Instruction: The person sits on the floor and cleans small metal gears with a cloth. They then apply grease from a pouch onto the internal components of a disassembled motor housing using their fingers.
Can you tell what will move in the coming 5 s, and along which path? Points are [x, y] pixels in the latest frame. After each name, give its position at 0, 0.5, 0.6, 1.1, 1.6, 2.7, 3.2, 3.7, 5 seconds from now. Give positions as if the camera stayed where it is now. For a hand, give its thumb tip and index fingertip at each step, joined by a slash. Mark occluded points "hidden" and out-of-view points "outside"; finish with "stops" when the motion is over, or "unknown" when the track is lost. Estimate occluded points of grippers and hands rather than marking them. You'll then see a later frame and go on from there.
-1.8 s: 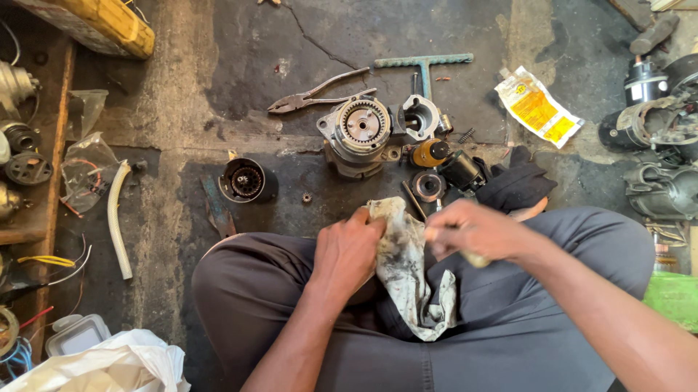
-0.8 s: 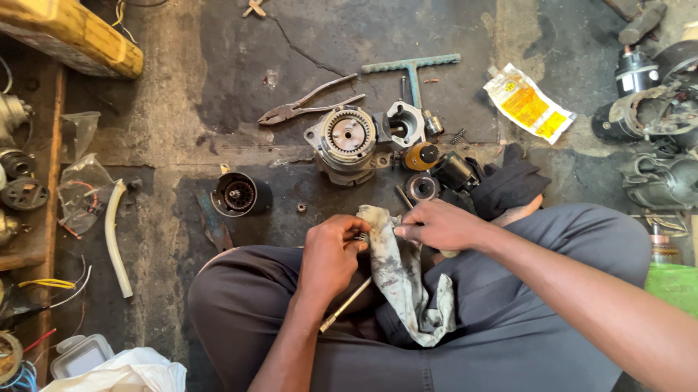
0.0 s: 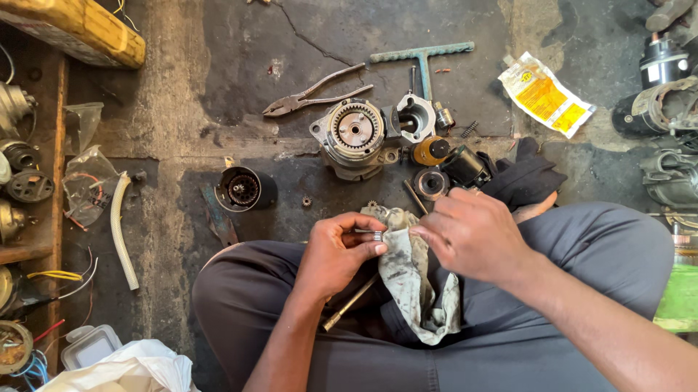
cream-handled screwdriver: [459, 255] [460, 258] [460, 259] [467, 242] [470, 250] [465, 244] [467, 250] hidden [452, 256]
small metal gear: [377, 236] [389, 249] [395, 252] [378, 243] [385, 248] [397, 245] [394, 248] [393, 251] [410, 255]
left hand: [385, 248]/[383, 228] [400, 256]/[389, 236] [404, 262]/[394, 240] [388, 248]/[383, 233] [400, 256]/[391, 236] [388, 253]/[393, 230] [387, 247]/[379, 245] [386, 248]/[380, 247] [400, 252]/[398, 249]
right hand: [415, 234]/[431, 231] [417, 245]/[426, 242] [419, 247]/[420, 245] [431, 239]/[434, 238] [431, 244]/[435, 237] [430, 242]/[431, 242] [430, 246]/[435, 239] [434, 245]/[435, 244] [413, 273]/[410, 246]

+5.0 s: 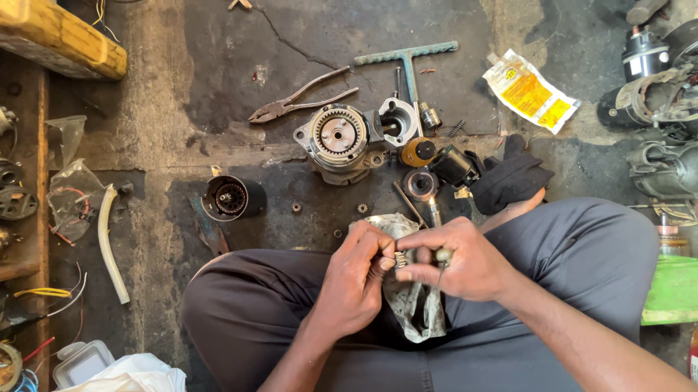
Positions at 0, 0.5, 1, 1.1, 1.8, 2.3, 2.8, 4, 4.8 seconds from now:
stained white rag: [414, 296] [414, 298] [410, 300] [409, 296] [401, 284] [390, 289] [390, 289] [413, 287] [407, 293]
cream-handled screwdriver: [443, 258] [445, 258] [440, 271] [438, 268] [468, 290] [484, 265] hidden [459, 214] [459, 214]
small metal gear: [400, 259] [406, 257] [404, 258] [405, 259] [435, 257] [451, 220] hidden hidden hidden
left hand: [389, 257]/[386, 254] [388, 261]/[391, 254] [398, 255]/[389, 254] [399, 257]/[390, 255] [391, 273]/[392, 229] outside outside [348, 218]/[349, 206] [351, 216]/[356, 210]
right hand: [403, 277]/[401, 249] [408, 271]/[404, 245] [407, 268]/[409, 243] [410, 269]/[409, 241] [440, 272]/[428, 245] [465, 234]/[446, 210] [395, 215]/[389, 198] [385, 233]/[390, 215] [379, 211]/[377, 196]

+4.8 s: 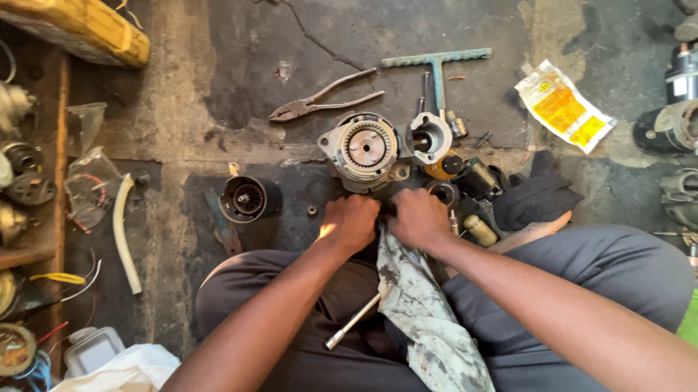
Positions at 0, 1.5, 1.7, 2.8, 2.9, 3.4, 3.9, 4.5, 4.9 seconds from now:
stained white rag: [423, 310] [428, 314] [428, 316] [431, 330] [432, 331] [430, 322] [441, 318] [436, 321] [436, 321]
black cloth: [537, 196] [537, 196] [537, 196] [537, 196] [537, 196] [537, 196] [537, 196] [537, 192] [559, 178]
small metal gear: [312, 210] [312, 210] [312, 210] [312, 210] [318, 213] [355, 231] [410, 256] [401, 256] [385, 248]
left hand: [366, 222]/[371, 216] [366, 219]/[373, 215] [366, 221]/[370, 219] [289, 206]/[291, 201] [296, 204]/[298, 203] [310, 205]/[307, 202] [408, 271]/[405, 249] [397, 272]/[395, 250] [384, 260]/[382, 241]
right hand: [396, 218]/[395, 203] [391, 220]/[395, 213] [395, 222]/[401, 218] [430, 248]/[428, 236] [432, 246]/[431, 239] [418, 239]/[426, 231] [443, 214]/[449, 224] [556, 183]/[550, 170] [602, 182]/[607, 171]

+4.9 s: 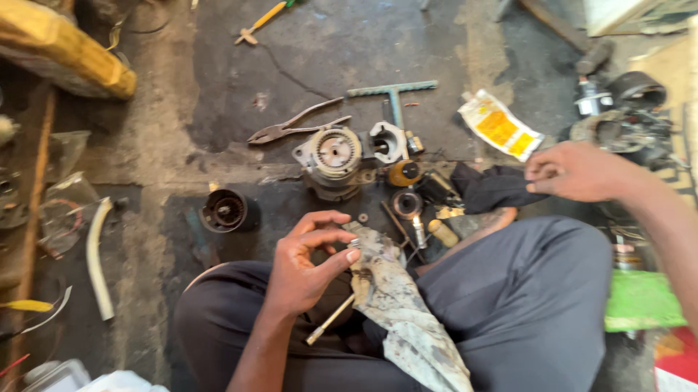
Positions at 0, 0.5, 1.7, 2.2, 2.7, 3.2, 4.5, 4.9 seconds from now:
stained white rag: [401, 310] [401, 310] [610, 130] [530, 193] stops
black cloth: [496, 187] [570, 227] [363, 381] [350, 389] [495, 332] [412, 297] [410, 310] [425, 354]
small metal gear: [353, 244] [327, 240] [314, 241] [316, 242] [322, 253] [395, 296] hidden [435, 324]
left hand: [353, 255]/[351, 239] [326, 251]/[326, 234] [311, 251]/[312, 234] [313, 250]/[314, 234] [317, 263]/[321, 245] [393, 308]/[398, 294] [382, 332]/[386, 327] [382, 339]/[361, 334]
right hand: [529, 189]/[532, 180] [590, 262]/[586, 244] [541, 251]/[551, 230] [359, 360]/[365, 337] [557, 353]/[526, 316] [457, 304]/[439, 288] [430, 316]/[428, 310] [425, 313]/[425, 315]

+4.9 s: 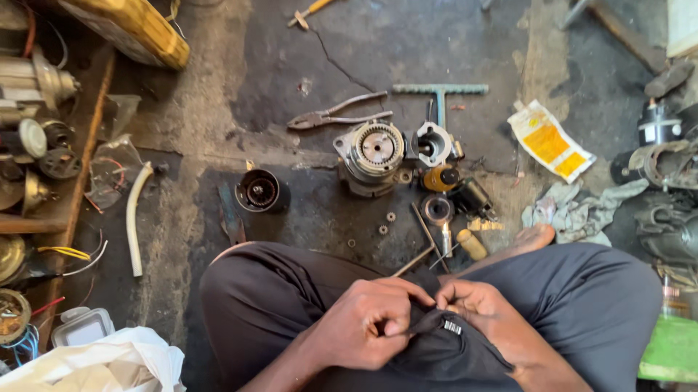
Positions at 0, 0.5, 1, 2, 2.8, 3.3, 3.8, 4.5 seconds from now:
black cloth: [447, 354] [437, 344] [412, 335] [396, 317] [405, 319] [407, 315] [405, 317] [422, 308]
small metal gear: [452, 327] [444, 322] [436, 317] [420, 306] hidden hidden hidden [416, 295]
left hand: [401, 334]/[381, 325] [399, 355]/[412, 335] [413, 316]/[417, 300] [410, 301]/[418, 292] [404, 305]/[414, 292] [413, 320]/[422, 288] [409, 313]/[417, 291] [412, 311]/[422, 293]
right hand: [442, 315]/[441, 317] [446, 306]/[437, 306] [430, 314]/[433, 308] [439, 302]/[428, 290] [422, 309]/[426, 294] [432, 299]/[431, 284] [468, 334]/[471, 299] [503, 295]/[506, 280]

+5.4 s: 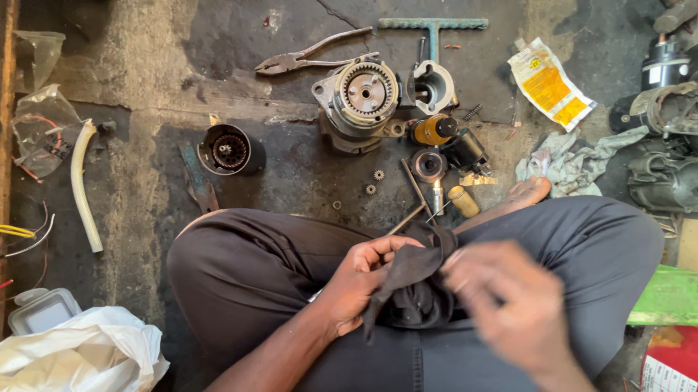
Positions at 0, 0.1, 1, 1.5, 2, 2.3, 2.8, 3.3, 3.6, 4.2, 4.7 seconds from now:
black cloth: [412, 285] [412, 285] [429, 286] [432, 292] [414, 302] [413, 309] [410, 308] [411, 327] [398, 327] [427, 317] [427, 317]
small metal gear: hidden hidden hidden hidden hidden hidden [443, 283] [442, 290] [432, 291] [421, 278] [426, 282]
left hand: [409, 264]/[421, 249] [407, 262]/[421, 251] [403, 255]/[418, 252] [412, 265]/[427, 265] [424, 284]/[441, 279] [425, 289]/[439, 286] [419, 274]/[428, 284] [432, 302]/[444, 280] [421, 295]/[433, 281] [418, 289]/[420, 270] [425, 298]/[423, 276]
right hand: [453, 276]/[456, 264] [477, 258]/[481, 222] [534, 290]/[534, 269] [521, 265]/[527, 241] [458, 333]/[452, 324] [438, 299]/[439, 287] [450, 296]/[458, 292] [452, 302]/[461, 296] [436, 311]/[444, 301] [499, 283]/[469, 273] [451, 290]/[451, 279]

